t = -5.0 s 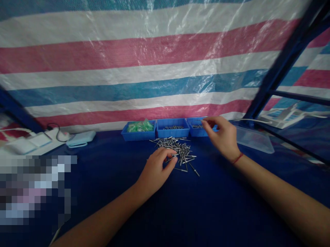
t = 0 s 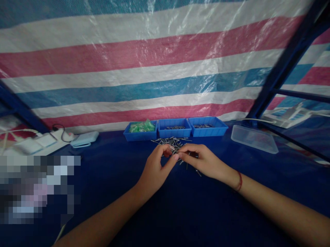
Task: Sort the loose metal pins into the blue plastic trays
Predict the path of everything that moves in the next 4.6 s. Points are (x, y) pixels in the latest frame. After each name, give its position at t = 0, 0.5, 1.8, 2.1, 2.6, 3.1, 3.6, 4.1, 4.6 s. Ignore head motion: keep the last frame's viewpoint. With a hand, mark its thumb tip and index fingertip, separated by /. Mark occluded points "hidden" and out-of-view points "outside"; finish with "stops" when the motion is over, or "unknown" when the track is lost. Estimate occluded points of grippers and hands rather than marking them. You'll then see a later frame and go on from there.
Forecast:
metal pin: (177, 154) (207, 127) hidden hidden hidden hidden hidden hidden hidden
metal pin: hidden hidden (178, 159) (177, 154) (177, 155) (178, 150) (208, 118) hidden hidden
left hand: (175, 156)/(174, 150) (179, 166)/(184, 163) (176, 162)/(179, 160) (175, 156)/(175, 150) (173, 154)/(175, 152) (173, 155)/(175, 155) (178, 163)/(179, 158) (173, 155)/(175, 155) (177, 157)/(179, 155)
right hand: (179, 154)/(176, 158) (208, 123)/(206, 131) (180, 162)/(177, 162) (179, 156)/(176, 157) (177, 157)/(173, 159) (181, 151)/(179, 151) (210, 120)/(208, 118) (190, 143)/(186, 142) (179, 153)/(177, 154)

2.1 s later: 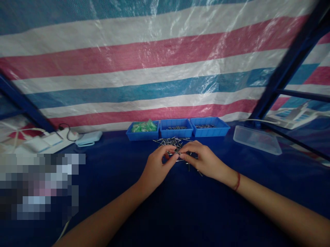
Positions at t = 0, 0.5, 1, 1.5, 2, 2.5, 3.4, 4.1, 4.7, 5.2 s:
metal pin: (178, 154) (178, 154) (179, 150) (210, 118) hidden hidden hidden hidden hidden hidden
metal pin: hidden hidden hidden hidden hidden hidden hidden hidden (181, 161) (177, 154)
left hand: (176, 156)/(177, 149) (174, 153)/(177, 152) (175, 154)/(176, 154) (180, 163)/(180, 158) (175, 154)/(177, 154) (178, 156)/(180, 154) (175, 155)/(175, 155) (190, 176)/(195, 169) (177, 164)/(177, 166) (174, 157)/(176, 150)
right hand: (180, 156)/(178, 157) (178, 157)/(174, 159) (183, 151)/(181, 150) (211, 120)/(209, 119) (191, 143)/(187, 142) (181, 152)/(179, 153) (179, 156)/(176, 160) (210, 125)/(208, 133) (188, 143)/(196, 154) (180, 158)/(178, 157)

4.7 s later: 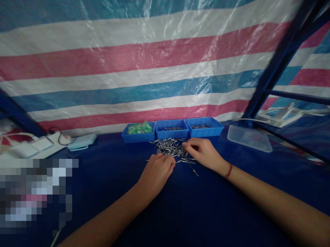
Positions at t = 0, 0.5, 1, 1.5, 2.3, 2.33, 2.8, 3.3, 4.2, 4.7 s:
metal pin: (177, 162) (173, 156) (175, 155) (174, 156) (179, 145) (182, 140) hidden hidden hidden hidden
metal pin: (193, 170) (193, 170) (193, 170) (193, 170) (193, 170) (193, 170) (193, 170) (185, 165) (172, 155) (173, 155)
left hand: (173, 165)/(174, 167) (170, 158)/(172, 151) (173, 158)/(174, 156) (171, 156)/(173, 157) (171, 155)/(172, 153) (172, 156)/(173, 152) (199, 186)/(201, 178) (178, 158)/(179, 158) (170, 158)/(171, 166) (174, 159)/(173, 168)
right hand: (183, 144)/(192, 155) (176, 159)/(174, 159) (176, 159)/(175, 162) (176, 160)/(173, 160) (183, 145)/(181, 145) (187, 140)/(185, 140) (200, 127)/(201, 123) (180, 154)/(172, 153) (172, 159)/(173, 159) (175, 160)/(175, 162)

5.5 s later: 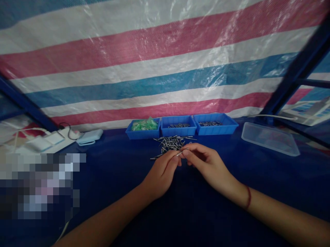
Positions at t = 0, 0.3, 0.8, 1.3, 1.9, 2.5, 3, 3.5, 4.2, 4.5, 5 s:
metal pin: (180, 154) (181, 153) (182, 153) (186, 143) hidden hidden hidden hidden hidden hidden hidden
metal pin: hidden hidden hidden hidden hidden (177, 156) (179, 154) (179, 155) (183, 151) (189, 143) hidden
left hand: (177, 156)/(181, 167) (180, 156)/(181, 163) (182, 159)/(182, 162) (177, 156)/(173, 144) (174, 161)/(172, 158) (171, 157)/(170, 157) (177, 154)/(179, 151) (176, 154)/(179, 151) (177, 154)/(180, 154) (175, 152)/(178, 146) (172, 160)/(173, 161)
right hand: (183, 151)/(180, 152) (183, 155)/(181, 156) (183, 157)/(182, 155) (190, 143)/(188, 147) (194, 140)/(193, 145) (184, 158)/(180, 158) (182, 157)/(177, 159) (181, 159)/(177, 162) (186, 154)/(183, 154) (192, 143)/(191, 146) (207, 128)/(206, 123)

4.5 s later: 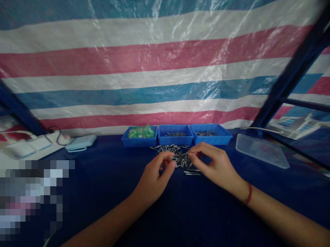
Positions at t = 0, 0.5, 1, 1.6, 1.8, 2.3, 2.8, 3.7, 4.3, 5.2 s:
metal pin: hidden hidden (175, 168) (174, 170) (174, 171) (177, 166) (176, 167) (177, 164) (186, 147) hidden
left hand: (173, 162)/(176, 156) (170, 170)/(170, 171) (169, 168)/(168, 169) (169, 169)/(168, 171) (170, 169)/(169, 170) (175, 168)/(174, 159) (176, 165)/(177, 167) (176, 164)/(178, 165) (176, 165)/(175, 152) (177, 171)/(176, 171)
right hand: (191, 153)/(189, 156) (205, 138)/(203, 134) (184, 165)/(179, 166) (180, 170)/(175, 171) (178, 175)/(173, 173) (181, 165)/(179, 168) (177, 171)/(173, 169) (178, 170)/(174, 171) (193, 151)/(188, 149) (189, 155)/(187, 150)

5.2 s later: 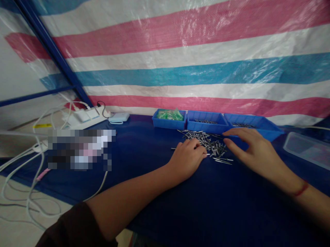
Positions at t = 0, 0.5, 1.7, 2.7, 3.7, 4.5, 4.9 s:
left hand: (207, 154)/(205, 154) (211, 150)/(213, 149) (207, 145)/(210, 144) (200, 152)/(197, 152) (214, 150)/(216, 152) (213, 148)/(214, 150) (211, 148)/(210, 144)
right hand: (225, 141)/(222, 136) (215, 151)/(211, 146) (217, 147)/(215, 144) (235, 132)/(232, 129) (216, 147)/(213, 146) (217, 148)/(215, 147) (217, 147)/(215, 144)

